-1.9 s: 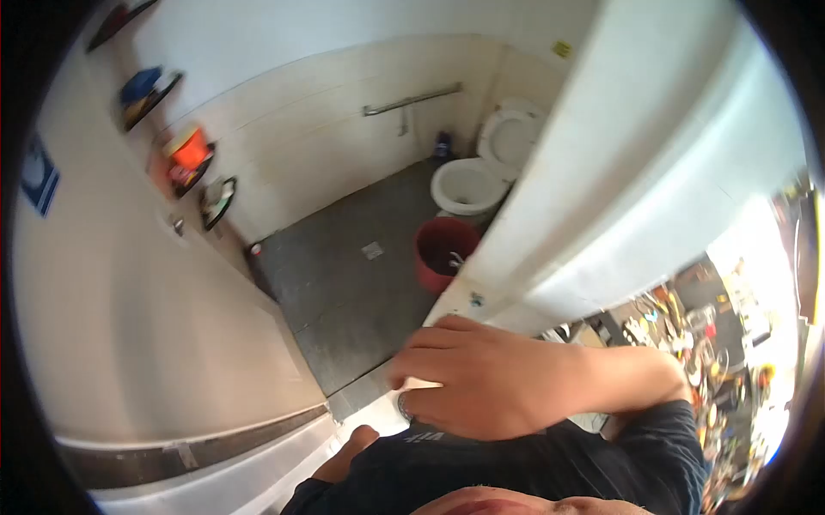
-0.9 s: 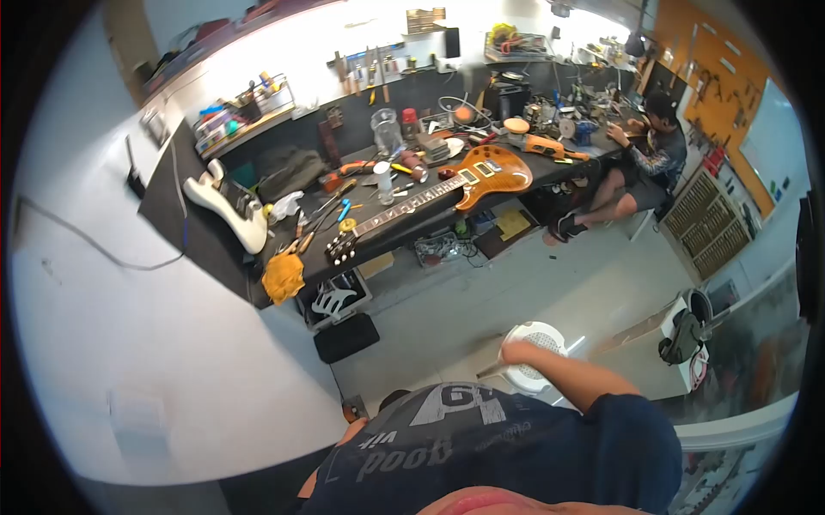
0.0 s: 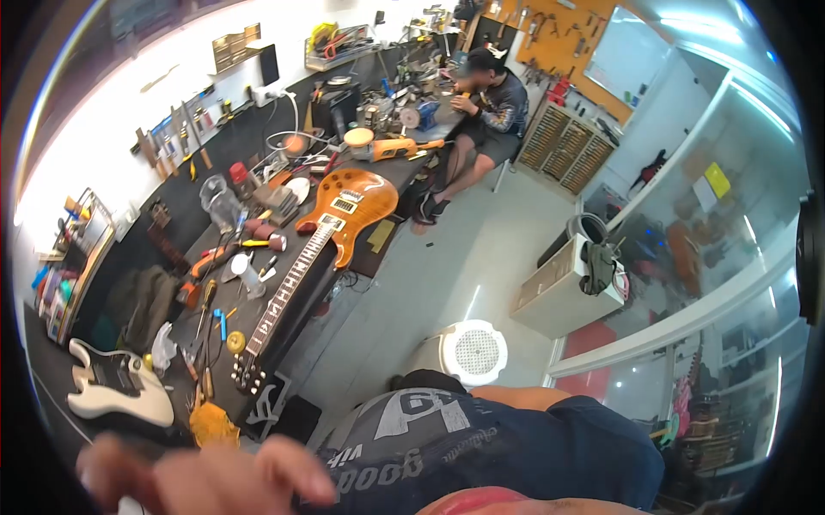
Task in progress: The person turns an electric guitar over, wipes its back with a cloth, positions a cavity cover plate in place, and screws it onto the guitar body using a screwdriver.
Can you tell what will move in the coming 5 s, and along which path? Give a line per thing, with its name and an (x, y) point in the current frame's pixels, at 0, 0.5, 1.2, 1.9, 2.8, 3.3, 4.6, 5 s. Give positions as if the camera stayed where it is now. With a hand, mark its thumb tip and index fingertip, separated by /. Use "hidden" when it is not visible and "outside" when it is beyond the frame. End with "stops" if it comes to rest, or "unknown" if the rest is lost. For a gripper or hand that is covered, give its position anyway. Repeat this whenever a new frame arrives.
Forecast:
right hand: (440, 392)/(443, 392) (461, 344)/(464, 348) (447, 292)/(452, 300) (429, 288)/(433, 289) (413, 259)/(420, 263) (358, 187)/(374, 186) (365, 187)/(354, 183) (371, 185)/(360, 180)

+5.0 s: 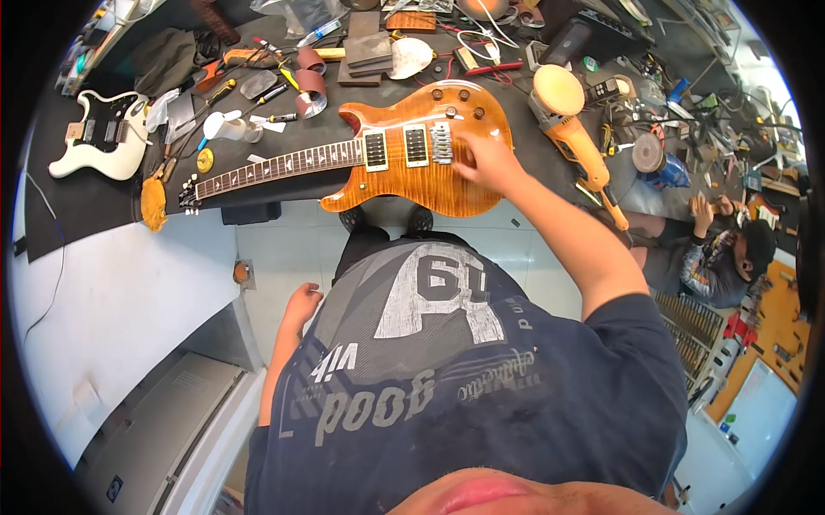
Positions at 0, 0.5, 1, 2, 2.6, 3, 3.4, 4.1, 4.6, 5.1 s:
left hand: (319, 296)/(316, 288) (333, 291)/(333, 287) (313, 223)/(305, 199) (312, 189)/(306, 150) (315, 188)/(307, 151) (316, 189)/(310, 150) (317, 189)/(309, 149) (338, 176)/(343, 142) (348, 174)/(349, 144) (313, 241)/(315, 220)
right hand: (459, 167)/(459, 143) (474, 266)/(471, 285) (474, 268)/(477, 263) (482, 268)/(485, 267) (485, 247)/(488, 246) (526, 166)/(539, 180) stops

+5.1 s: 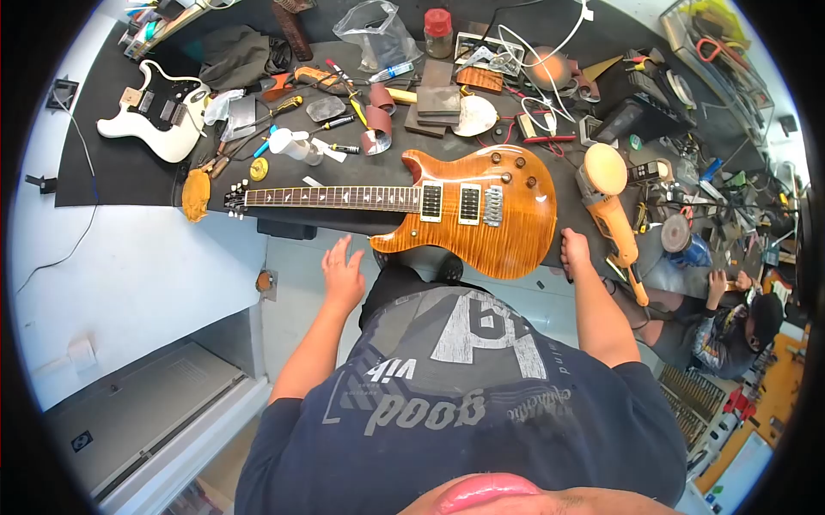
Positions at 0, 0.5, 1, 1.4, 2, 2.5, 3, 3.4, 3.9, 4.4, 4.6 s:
amber electric guitar with red-brown back: (432, 201) (432, 201) (432, 202) (440, 214) (475, 214) (452, 203) (438, 211) (446, 237) (446, 218) stops
left hand: (354, 271)/(361, 252) (333, 241)/(337, 237) (322, 190)/(330, 189) (304, 217)/(315, 211) (307, 292)/(304, 261) (248, 220)/(271, 224) (255, 239)/(278, 233) (318, 236)/(335, 237) (337, 207)/(347, 211) (342, 197)/(345, 202) (350, 197)/(342, 206)
right hand: (563, 230)/(569, 244) (541, 261)/(538, 272) (525, 278)/(524, 281) (550, 259)/(545, 258) (603, 248)/(583, 233) (601, 215)/(572, 191) (580, 182)/(569, 176) (558, 209)/(572, 225) (557, 202)/(573, 220) (558, 209)/(572, 222) (520, 226)/(538, 208)

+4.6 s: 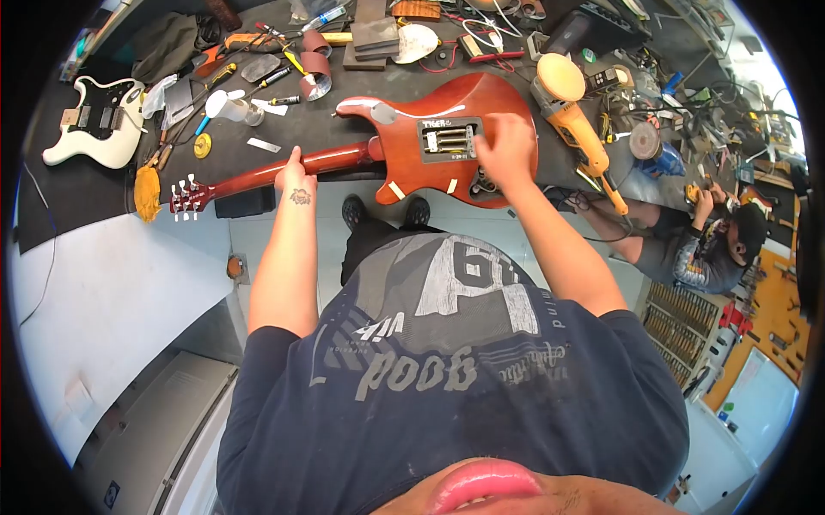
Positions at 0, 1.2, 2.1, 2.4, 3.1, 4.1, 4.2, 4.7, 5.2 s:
strip of masking tape: (396, 189) (396, 189) (396, 189) (396, 189) (396, 189) (370, 184) (372, 183) (375, 201) (385, 201)
left hand: (297, 147)/(291, 159) (302, 146)/(286, 171) (384, 182)/(379, 173) (377, 189)/(374, 179) (388, 201)/(391, 203) (369, 202)/(379, 196) (369, 201)/(379, 195) (370, 201)/(376, 197) (383, 202)/(391, 199)
right hand: (480, 140)/(496, 119) (450, 200)/(456, 182) (450, 184)/(457, 173) (451, 186)/(455, 174) (410, 198)/(410, 184) (392, 190)/(395, 180) (392, 186)/(394, 174) (409, 208)/(399, 196) (392, 198)/(394, 188)

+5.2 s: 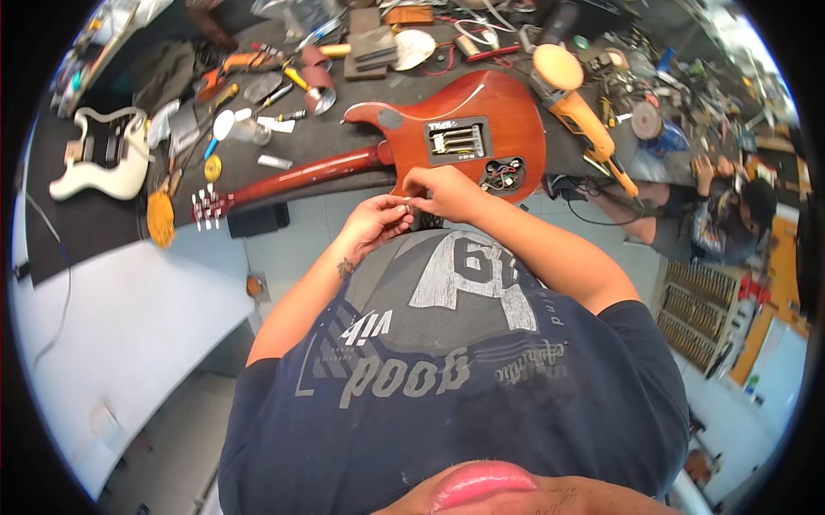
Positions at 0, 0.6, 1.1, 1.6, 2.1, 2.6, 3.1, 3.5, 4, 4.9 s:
yellow cloth: (160, 218) (160, 218) (160, 218) (160, 218) (160, 218) (160, 218) (158, 216) (147, 232) (414, 172) (413, 181)
left hand: (402, 207)/(408, 204) (418, 235)/(425, 233) (493, 277)/(500, 272) (520, 303)/(522, 297) (453, 293)/(450, 282) (246, 231)/(248, 225) (180, 221)/(172, 218) (151, 231)/(149, 240) (397, 179)/(393, 147) (435, 176)/(433, 155)
right hand: (411, 203)/(411, 193) (428, 250)/(430, 239) (582, 330)/(580, 321) (563, 377)/(560, 378) (540, 296)/(542, 292) (503, 249)/(507, 247) (507, 266)/(519, 266) (450, 237)/(460, 233) (477, 179)/(484, 160) (520, 154)/(528, 124)

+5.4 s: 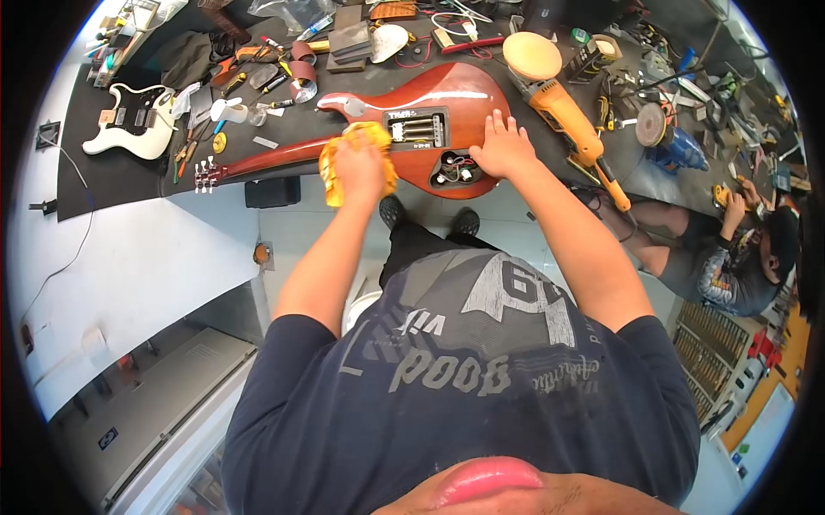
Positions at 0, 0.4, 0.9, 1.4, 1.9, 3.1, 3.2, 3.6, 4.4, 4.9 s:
yellow cloth: (357, 160) (335, 161) (319, 146) (297, 148) (311, 154) (329, 119) (352, 112) (407, 93) (489, 183) (607, 148)
left hand: (380, 149)/(367, 130) (346, 153)/(342, 137) (342, 146)/(343, 133) (314, 156)/(311, 139) (330, 158)/(322, 142) (364, 108)/(359, 100) (384, 112)/(381, 105) (443, 89)/(441, 92) (461, 195)/(470, 198) (461, 173)/(467, 165)

